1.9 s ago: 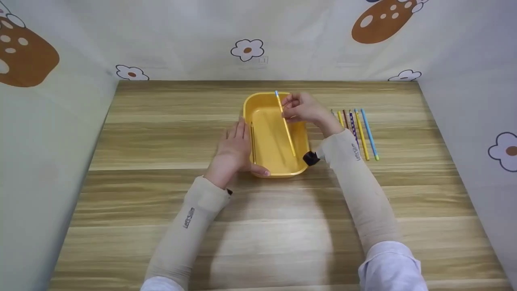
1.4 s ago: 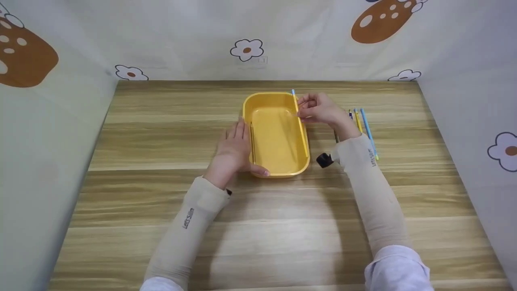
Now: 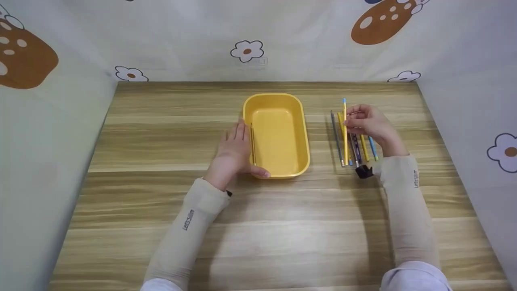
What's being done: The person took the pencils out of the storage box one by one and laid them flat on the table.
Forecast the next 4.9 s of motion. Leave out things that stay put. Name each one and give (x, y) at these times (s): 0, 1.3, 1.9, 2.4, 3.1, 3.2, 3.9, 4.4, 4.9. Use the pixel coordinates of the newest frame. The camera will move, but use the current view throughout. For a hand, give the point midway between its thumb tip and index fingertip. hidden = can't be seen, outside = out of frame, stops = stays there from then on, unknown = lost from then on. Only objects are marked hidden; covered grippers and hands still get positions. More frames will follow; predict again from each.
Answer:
yellow pencil with blue eraser: (346, 132) (382, 136) (384, 137) (381, 136) stops
right hand: (341, 121) (378, 125) (379, 126) (375, 127) (373, 127) (372, 127) (373, 126) (373, 124) (366, 120)

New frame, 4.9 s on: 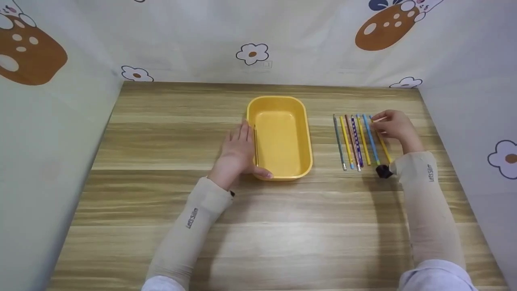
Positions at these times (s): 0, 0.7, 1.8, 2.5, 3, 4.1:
right hand: (369, 125) (352, 116) (298, 106) (264, 117) (254, 137) (256, 141)

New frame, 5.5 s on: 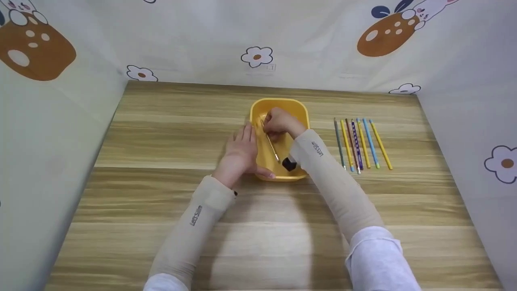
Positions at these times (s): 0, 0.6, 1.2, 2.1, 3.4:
thin brown pencil: (270, 141) (277, 130) (293, 120) (335, 116) (388, 134)
right hand: (263, 132) (271, 122) (288, 111) (332, 107) (383, 127)

